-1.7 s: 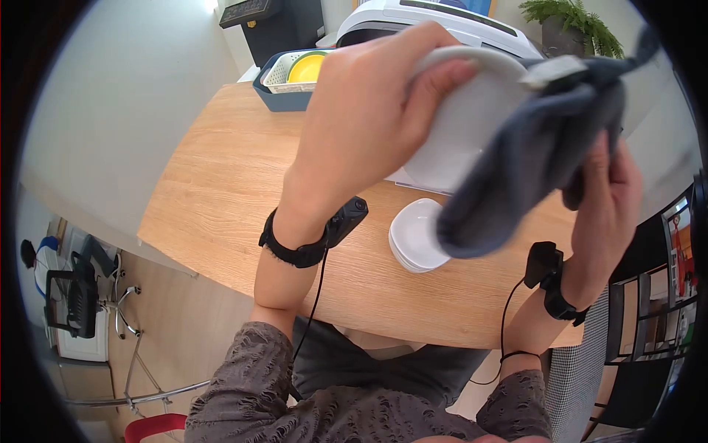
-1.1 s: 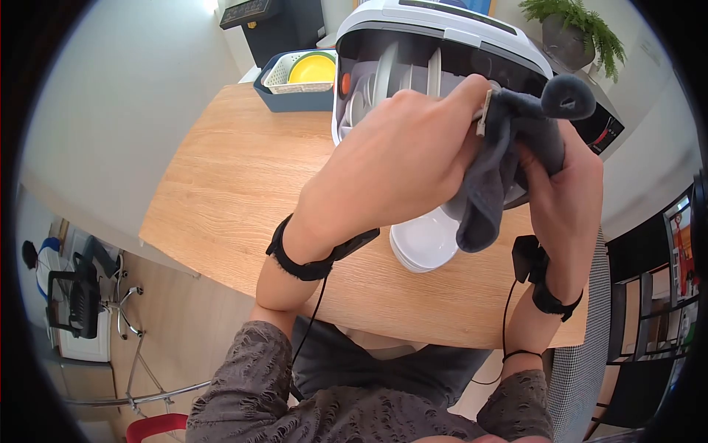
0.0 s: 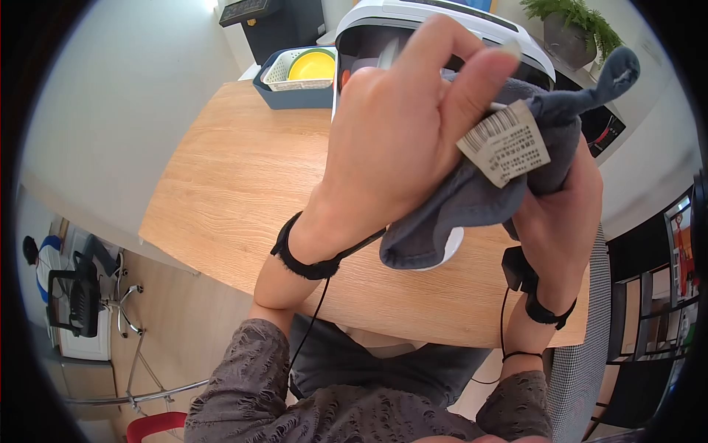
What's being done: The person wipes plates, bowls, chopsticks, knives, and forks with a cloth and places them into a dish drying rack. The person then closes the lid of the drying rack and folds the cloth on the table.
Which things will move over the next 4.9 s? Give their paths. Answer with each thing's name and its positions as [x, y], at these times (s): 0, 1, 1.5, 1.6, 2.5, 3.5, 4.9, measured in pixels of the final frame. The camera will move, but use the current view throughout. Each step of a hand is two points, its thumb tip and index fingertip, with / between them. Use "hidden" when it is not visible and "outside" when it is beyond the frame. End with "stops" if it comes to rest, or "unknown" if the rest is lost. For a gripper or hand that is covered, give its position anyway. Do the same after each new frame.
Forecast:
dark gray cloth: [503, 172] [612, 136] [692, 250] [691, 269] [686, 284] [656, 201] [585, 187]
small white square bowl: hidden [470, 98] [451, 68] [452, 81] [482, 117] [479, 111] hidden
small white square bowl: [448, 244] [448, 244] [448, 244] [448, 244] [448, 244] [468, 213] [460, 173]
left hand: [493, 64]/[472, 79] [449, 58]/[432, 83] [424, 38]/[420, 62] [425, 63]/[421, 80] [466, 114]/[448, 94] [446, 186]/[450, 176] [489, 103]/[488, 84]
right hand: [488, 165]/[510, 113] [638, 133]/[637, 109] unknown

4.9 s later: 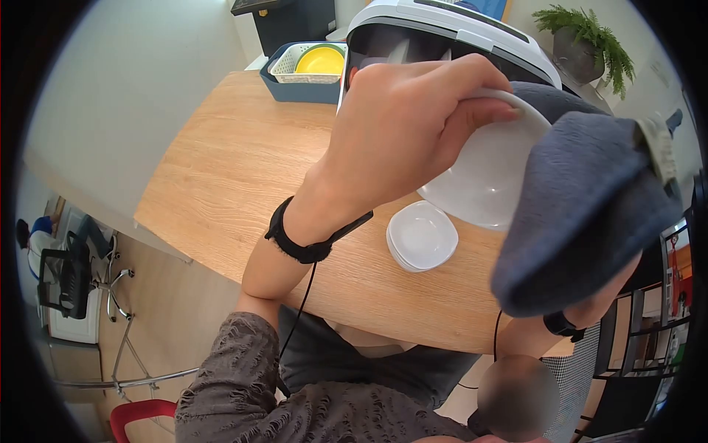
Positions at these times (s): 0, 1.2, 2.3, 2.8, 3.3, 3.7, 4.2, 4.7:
dark gray cloth: [586, 199] [529, 165] [525, 164] [524, 163] [523, 147] [528, 145] [579, 161] [613, 163]
small white square bowl: [487, 161] [491, 160] [490, 137] [485, 109] [481, 111] [482, 107] [462, 82] [453, 90]
left hand: [499, 107]/[500, 88] [477, 108]/[488, 96] [489, 89]/[475, 85] [490, 69]/[473, 70] [484, 67]/[458, 74] [468, 62]/[458, 73] [431, 59]/[427, 57] [445, 95]/[437, 77]
right hand: [609, 206]/[615, 167] [526, 153]/[536, 141] [515, 154]/[535, 126] [518, 145]/[541, 121] [526, 135]/[539, 115] [530, 131]/[541, 112] [622, 174]/[639, 152] [642, 169]/[644, 153]

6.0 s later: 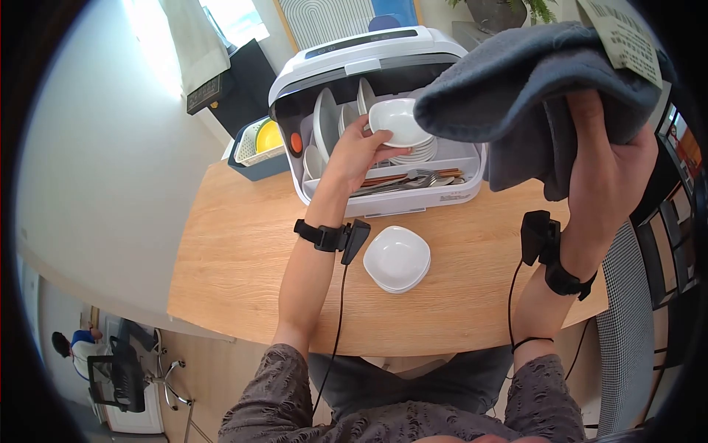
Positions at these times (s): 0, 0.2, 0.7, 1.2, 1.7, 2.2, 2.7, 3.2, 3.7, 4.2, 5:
dark gray cloth: [537, 100] [541, 101] [518, 95] [536, 94] [547, 98] [544, 101] [521, 102] [510, 107] [513, 111] [503, 114] [425, 142]
small white square bowl: [399, 123] [389, 109] [388, 103] [409, 120] [410, 124] [407, 125] [397, 124] [383, 126] [383, 126] [383, 126] hidden
left hand: [392, 131]/[387, 117] [383, 121]/[377, 103] [383, 119]/[375, 99] [402, 131]/[395, 114] [403, 137]/[399, 119] [402, 132]/[389, 116] [411, 145]/[392, 119] [414, 163]/[404, 154] [404, 238]/[411, 214] [400, 233]/[411, 219] [398, 143]/[380, 127]
right hand: [579, 88]/[578, 71] [586, 88]/[585, 71] [550, 67]/[550, 58] [578, 79]/[578, 67] [593, 95]/[592, 79] [592, 102]/[590, 86] [575, 93]/[567, 76] [565, 94]/[557, 95] [575, 113]/[569, 119] [565, 124]/[564, 129] [444, 114]/[442, 98]

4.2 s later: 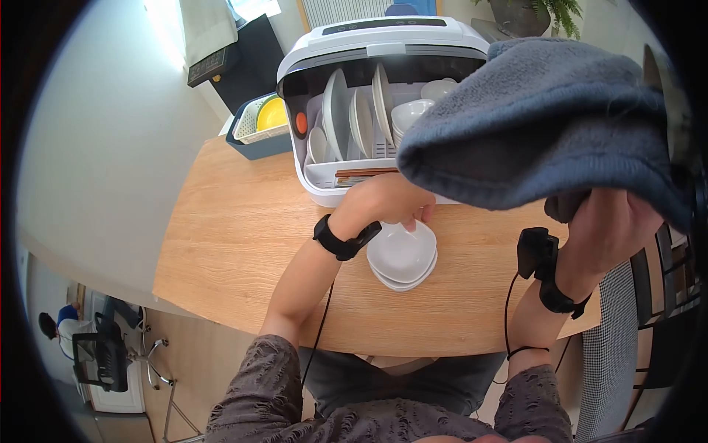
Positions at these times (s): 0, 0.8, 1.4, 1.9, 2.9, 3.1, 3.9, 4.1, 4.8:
dark gray cloth: [542, 124] [475, 143] [465, 141] [487, 190] [484, 174] [487, 174] [488, 187] [486, 199] [482, 175]
small white square bowl: [402, 250] hidden hidden [376, 138] [354, 136] [383, 171] [350, 178] [339, 166] [364, 150]
left hand: [407, 229]/[419, 215] [430, 137]/[413, 117] [414, 124]/[406, 111] [366, 91]/[349, 90] [356, 99]/[341, 96] [389, 113]/[380, 107] [391, 124]/[348, 124] [381, 124]/[336, 129] [399, 129]/[368, 120]
right hand: [602, 147]/[599, 151] [507, 117]/[496, 98] [465, 142]/[475, 120] [519, 168]/[519, 128] [459, 183]/[478, 134] [484, 165]/[486, 105] [430, 201]/[426, 169] [416, 218]/[420, 204] [462, 173]/[484, 111]

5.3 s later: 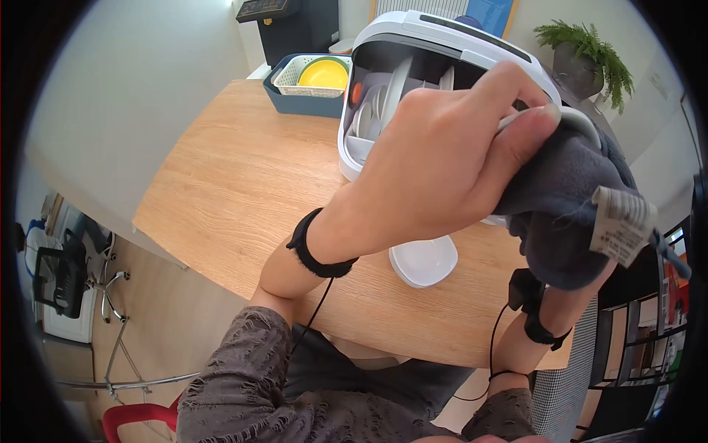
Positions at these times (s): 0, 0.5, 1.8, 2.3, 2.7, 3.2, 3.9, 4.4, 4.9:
dark gray cloth: [572, 202] [584, 212] [567, 226] [568, 211] [568, 232] [560, 250] [554, 264] [548, 272] [555, 264]
small white square bowl: [542, 150] [547, 131] [542, 116] [526, 126] [524, 137] [513, 129] [519, 136] [518, 136] [514, 130]
left hand: [547, 130]/[528, 114] [542, 115]/[525, 95] [524, 128]/[510, 109] [515, 89]/[506, 85] [518, 92]/[501, 89] [524, 79]/[499, 68] [581, 97]/[540, 78] [559, 75]/[503, 45] [522, 37]/[490, 39]
right hand: [550, 186]/[577, 142] [567, 188]/[578, 156] [511, 206]/[527, 178] [526, 209]/[544, 181] [534, 211]/[553, 181] [535, 200]/[558, 170] [539, 206]/[566, 175] [541, 207]/[569, 177] [527, 201]/[557, 167]

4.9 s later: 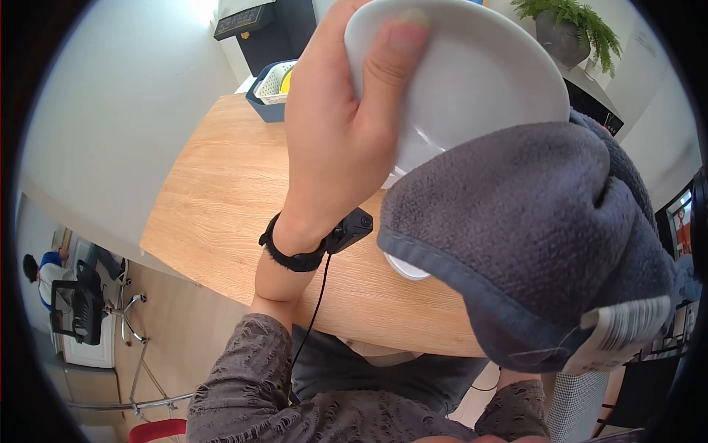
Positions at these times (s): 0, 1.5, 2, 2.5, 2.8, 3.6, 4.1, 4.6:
dark gray cloth: [537, 241] [528, 210] [521, 198] [512, 186] [516, 187] [512, 182] [503, 168] [559, 147]
small white square bowl: [457, 97] [466, 72] [463, 68] [449, 75] [443, 76] [439, 85] [465, 83] [410, 51]
right hand: [492, 174]/[526, 131] [451, 175]/[489, 131] [445, 184]/[481, 143] [445, 192]/[483, 154] [433, 187]/[473, 145] [404, 181]/[444, 132] [401, 200]/[436, 160] [444, 163]/[492, 125]

